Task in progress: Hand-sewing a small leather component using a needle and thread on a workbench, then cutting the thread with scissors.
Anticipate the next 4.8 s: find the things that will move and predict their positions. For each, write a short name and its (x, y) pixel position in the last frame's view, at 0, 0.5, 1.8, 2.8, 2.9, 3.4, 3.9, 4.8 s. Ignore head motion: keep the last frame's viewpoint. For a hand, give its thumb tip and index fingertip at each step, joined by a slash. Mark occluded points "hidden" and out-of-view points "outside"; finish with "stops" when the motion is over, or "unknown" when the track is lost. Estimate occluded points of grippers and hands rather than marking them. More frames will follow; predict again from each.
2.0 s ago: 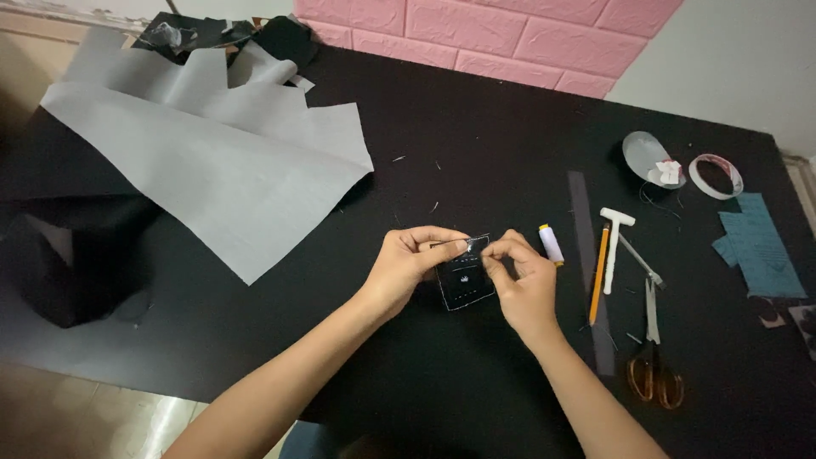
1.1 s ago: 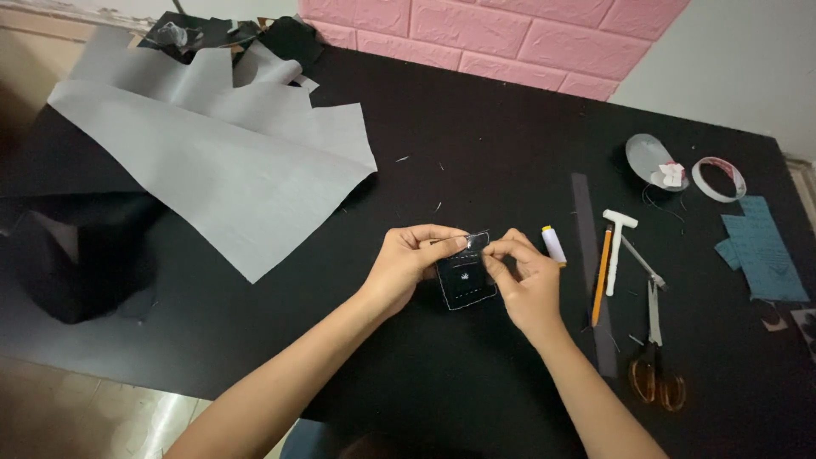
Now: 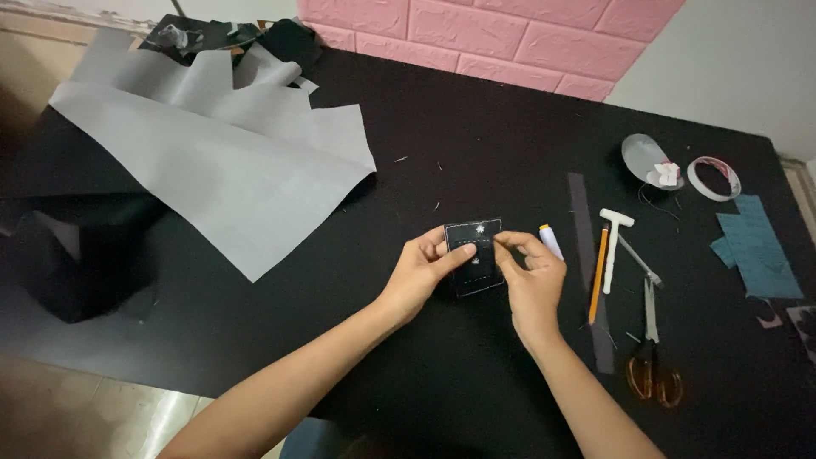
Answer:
small black stitched leather piece: (474, 258) (470, 261) (435, 215) (405, 197) (411, 198) (451, 219) (479, 211) (460, 216)
needle with white thread: hidden hidden (515, 223) (529, 234) (529, 237) (481, 254) (489, 242) (480, 246)
left hand: (477, 249)/(478, 229) (468, 247)/(473, 236) (450, 211)/(447, 205) (412, 186)/(421, 190) (416, 185)/(426, 201) (452, 220)/(454, 227) (467, 236)/(464, 235) (457, 233)/(456, 227)
right hand: (492, 244)/(493, 237) (488, 250)/(499, 244) (541, 224)/(539, 237) (634, 208)/(627, 210) (628, 209)/(621, 210) (484, 252)/(484, 248) (496, 241)/(494, 237) (496, 241)/(495, 238)

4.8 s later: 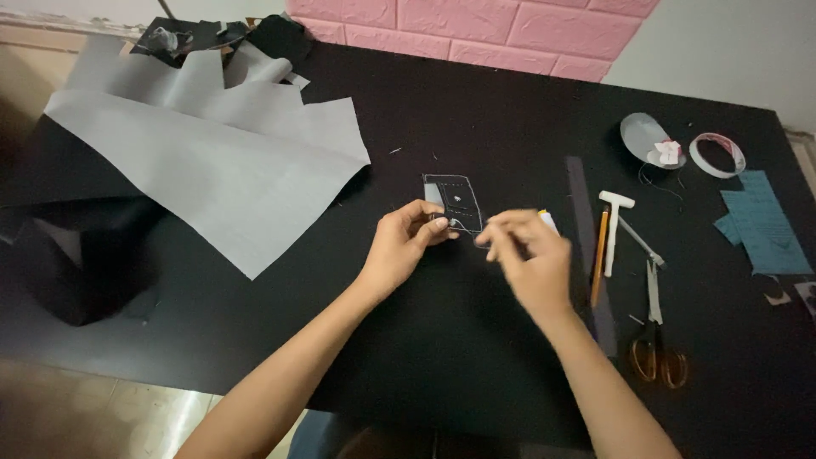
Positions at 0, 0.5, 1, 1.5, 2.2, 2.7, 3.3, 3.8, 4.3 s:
small black stitched leather piece: (454, 204) (463, 203) (466, 196) (462, 191) (459, 198) (452, 204) (455, 206) (469, 223) (478, 217)
needle with white thread: (474, 233) (467, 234) (465, 233) (469, 233) (466, 238) (473, 237) (475, 238) (480, 261) (464, 254)
left hand: (451, 221)/(451, 215) (457, 223)/(458, 220) (458, 230)/(460, 223) (459, 234)/(462, 222) (459, 244)/(458, 221) (457, 248)/(446, 224) (462, 245)/(457, 235) (472, 258)/(475, 249) (455, 238)/(453, 237)
right hand: (490, 227)/(489, 224) (471, 239)/(467, 236) (476, 243)/(468, 240) (478, 238)/(471, 241) (472, 239)/(468, 241) (487, 231)/(491, 243) (483, 235)/(489, 242) (502, 216)/(497, 208) (491, 235)/(485, 232)

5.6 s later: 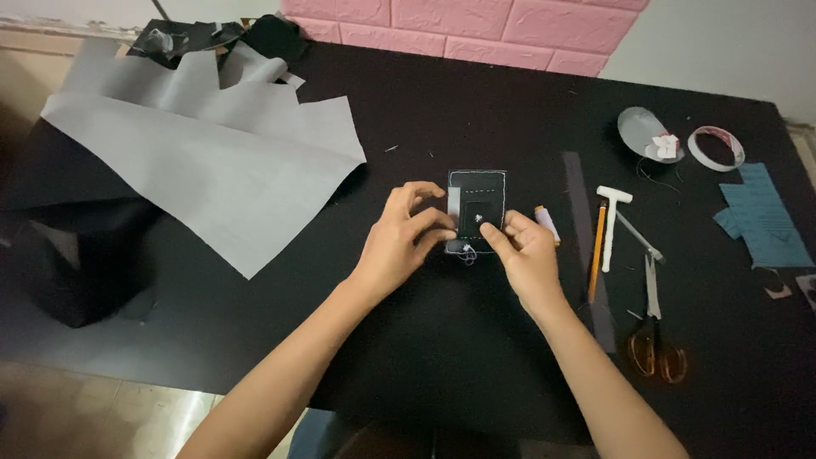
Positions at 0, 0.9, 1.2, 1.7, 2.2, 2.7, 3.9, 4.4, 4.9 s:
small black stitched leather piece: (476, 213) (492, 208) (492, 208) (492, 211) (463, 256) (464, 257) (432, 215) (425, 202) (446, 231)
needle with white thread: (463, 250) (387, 166) (387, 179) (384, 193) (450, 230) (465, 233) (521, 223) (517, 205) (476, 226)
left hand: (450, 235)/(447, 226) (357, 166)/(364, 169) (334, 165)/(347, 164) (316, 151)/(326, 157) (452, 227)/(450, 221) (453, 227)/(461, 200) (429, 197)/(438, 193) (426, 194)/(425, 171) (440, 209)/(446, 189)
right hand: (484, 224)/(478, 221) (506, 218)/(497, 218) (511, 219)/(503, 219) (506, 216)/(499, 216) (481, 231)/(476, 220) (479, 233)/(471, 232) (598, 181)/(595, 166) (573, 187)/(571, 179) (476, 231)/(476, 227)

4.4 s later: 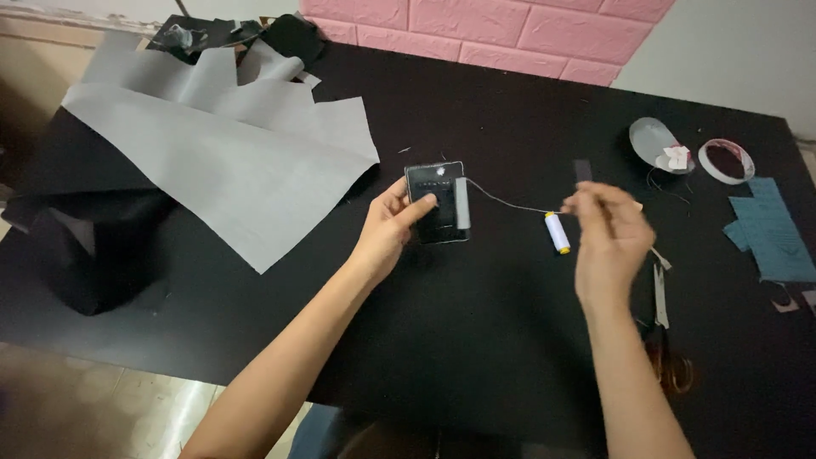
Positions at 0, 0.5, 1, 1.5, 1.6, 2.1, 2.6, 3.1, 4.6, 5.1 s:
small black stitched leather piece: (439, 203) (458, 233) (459, 231) (464, 242) (463, 245) (466, 250) stops
needle with white thread: (530, 209) (489, 229) (493, 225) (483, 229) (482, 231) stops
left hand: (441, 195)/(440, 172) (454, 211)/(460, 191) (453, 212)/(462, 194) (464, 215)/(476, 206) (464, 216)/(474, 210) (468, 222)/(477, 219) (470, 221)/(480, 219) (464, 228)/(469, 222) (470, 221)/(475, 222) (473, 227)/(478, 228)
right hand: (587, 193)/(585, 185) (488, 233)/(488, 229) (497, 226)/(497, 228) (484, 232)/(482, 230) (484, 233)/(483, 231) (484, 234)/(480, 234) stops

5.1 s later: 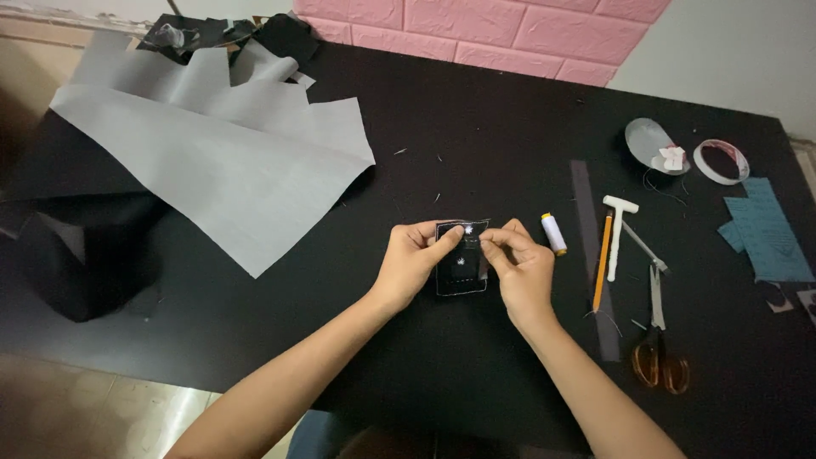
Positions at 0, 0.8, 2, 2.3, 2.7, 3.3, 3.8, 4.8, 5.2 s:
small black stitched leather piece: (462, 258) (469, 247) (446, 241) (460, 209) (452, 210) (419, 193) (418, 186) (464, 223) (473, 207)
needle with white thread: (479, 238) hidden (463, 261) (469, 238) (482, 227) (520, 206) (515, 217) (481, 249) (482, 241)
left hand: (470, 228)/(475, 230) (472, 240)/(477, 242) (451, 243)/(456, 215) (450, 219)/(456, 216) (460, 220)/(459, 218) (432, 194)/(429, 201) (426, 183)/(428, 188) (454, 240)/(441, 193) (461, 221)/(468, 220)
right hand: (480, 241)/(474, 239) (489, 234)/(500, 231) (478, 251)/(483, 253) (486, 233)/(495, 218) (486, 230)/(487, 225) (576, 203)/(579, 214) (579, 194)/(573, 194) (492, 238)/(486, 234) (493, 230)/(487, 226)

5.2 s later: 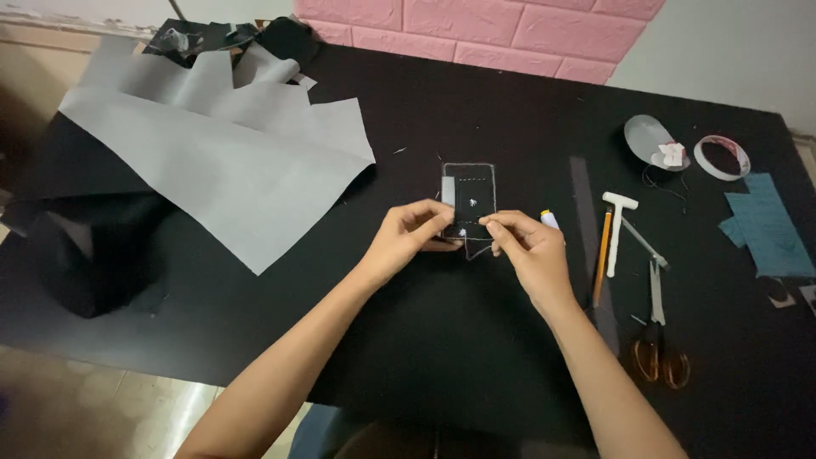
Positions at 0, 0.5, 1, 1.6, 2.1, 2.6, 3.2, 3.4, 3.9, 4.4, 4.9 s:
small black stitched leather piece: (469, 203) (454, 205) (449, 201) (452, 197) (459, 190) (463, 189) (484, 198) (489, 204) (520, 234) (521, 224) (479, 182)
needle with white thread: (479, 236) (519, 227) (475, 228) (471, 231) (469, 231) (471, 231) hidden hidden hidden hidden (475, 224)
left hand: (458, 216)/(464, 215) (464, 237)/(462, 218) (464, 242)/(458, 221) (467, 242)/(460, 224) (462, 243)/(461, 226) (464, 236)/(467, 219) (448, 232)/(455, 209) (452, 236)/(456, 205) (468, 246)/(461, 218) (479, 247)/(470, 220) (458, 221)/(463, 212)
right hand: (490, 225)/(484, 221) (554, 195)/(546, 184) (482, 234)/(480, 226) (480, 239)/(475, 232) (480, 240)/(474, 234) (477, 234)/(473, 239) (475, 237)/(471, 237) (475, 233)/(472, 230) (488, 233)/(499, 240) (488, 231)/(498, 240) (478, 226)/(490, 231)

